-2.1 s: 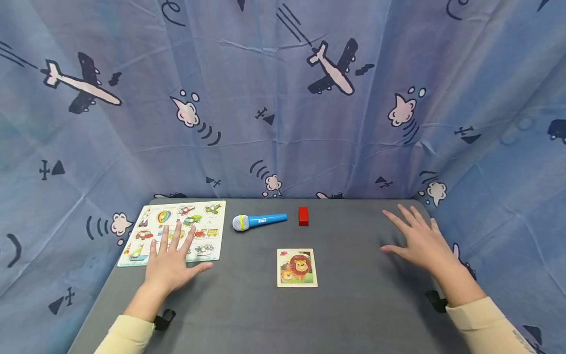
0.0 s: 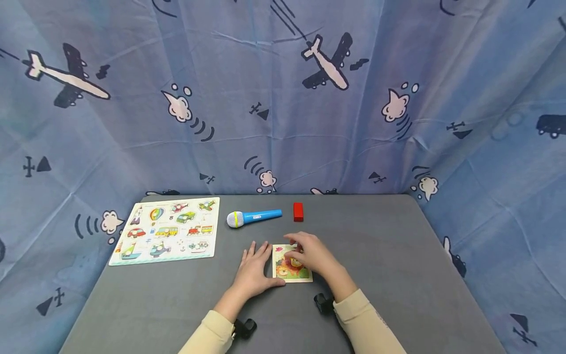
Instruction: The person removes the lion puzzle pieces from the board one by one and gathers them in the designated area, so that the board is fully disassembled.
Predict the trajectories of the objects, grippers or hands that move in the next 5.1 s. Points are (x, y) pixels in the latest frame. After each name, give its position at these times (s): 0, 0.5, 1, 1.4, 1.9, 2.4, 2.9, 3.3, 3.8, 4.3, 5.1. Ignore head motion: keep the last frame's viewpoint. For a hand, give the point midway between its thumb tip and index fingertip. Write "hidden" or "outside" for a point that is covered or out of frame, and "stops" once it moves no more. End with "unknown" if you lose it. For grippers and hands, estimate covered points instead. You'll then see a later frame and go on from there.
cream puzzle piece with pink logo: (280, 252) (280, 252) (281, 250) (281, 251) (279, 250) (284, 243) (302, 237) (318, 234) (331, 236) (330, 236) hidden
right hand: (294, 246) (287, 253) (287, 254) (287, 253) (288, 248) (292, 241) (311, 233) (327, 229) (339, 231) (339, 231) (314, 230)

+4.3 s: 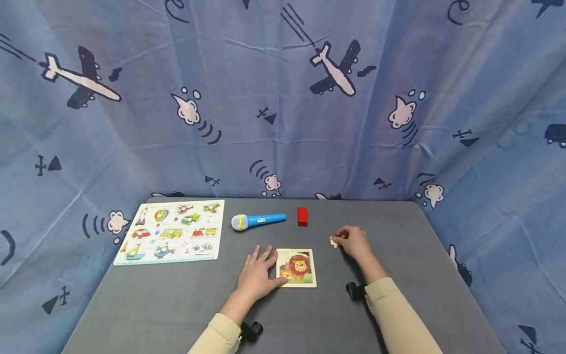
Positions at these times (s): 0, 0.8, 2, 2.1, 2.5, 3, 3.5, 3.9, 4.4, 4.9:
cream puzzle piece with top of lion mane: (296, 256) (296, 256) (294, 256) (294, 256) (296, 252) (298, 246) (325, 233) (343, 234) (351, 239) (351, 241)
right hand: (343, 236) (318, 234) (296, 259) (296, 259) (299, 255) (308, 246) (335, 230) (354, 230) (361, 235) (358, 229)

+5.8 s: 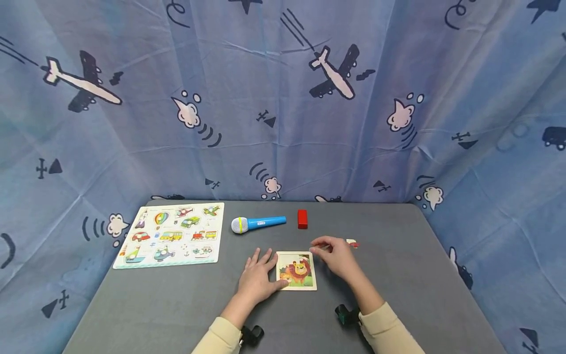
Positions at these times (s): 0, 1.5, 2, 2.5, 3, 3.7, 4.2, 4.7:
corner puzzle piece with mane and leaves: (306, 260) (307, 260) (307, 255) (325, 241) (353, 238) (367, 244) stops
right hand: (320, 247) (310, 263) (314, 255) (336, 237) (365, 232) (377, 239) (375, 229) (348, 235)

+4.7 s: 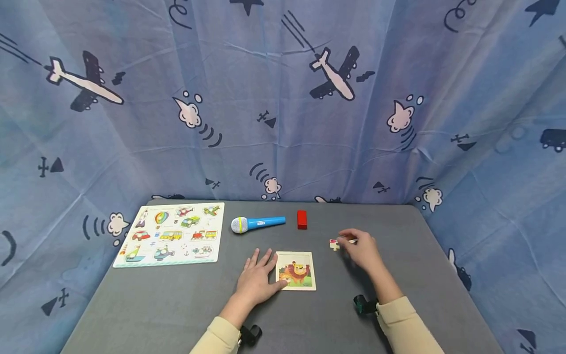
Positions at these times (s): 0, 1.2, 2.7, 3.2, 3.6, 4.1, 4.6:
puzzle piece with orange cub head and greenery: (285, 271) (285, 271) (286, 264) (318, 255) (335, 257) stops
right hand: (348, 235) (297, 261) (296, 261) (331, 250) (346, 254) (349, 258) (343, 252)

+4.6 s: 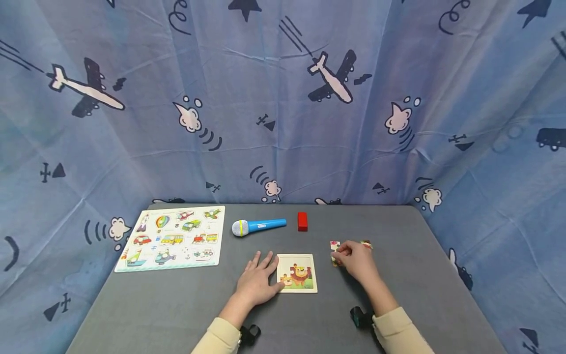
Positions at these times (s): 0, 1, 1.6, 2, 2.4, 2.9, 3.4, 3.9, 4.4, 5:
puzzle piece with lion face and red mane: (297, 273) (297, 270) (298, 268) (297, 266) (305, 259) (332, 257) (351, 258) stops
right hand: (344, 253) (302, 267) (301, 267) (301, 265) (311, 256) (339, 252) (359, 252) (363, 256) (351, 247) (322, 259)

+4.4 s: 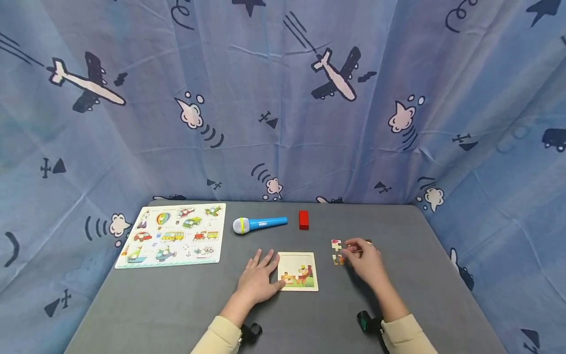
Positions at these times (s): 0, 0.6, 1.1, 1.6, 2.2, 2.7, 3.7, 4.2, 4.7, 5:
edge puzzle piece with yellow tab and mane: (307, 270) (307, 270) (307, 270) (307, 269) (306, 263) (330, 255) (370, 258) stops
right hand: (353, 247) (324, 258) (314, 269) (313, 269) (316, 259) (343, 250) (384, 255) (384, 255) (366, 240) (349, 244)

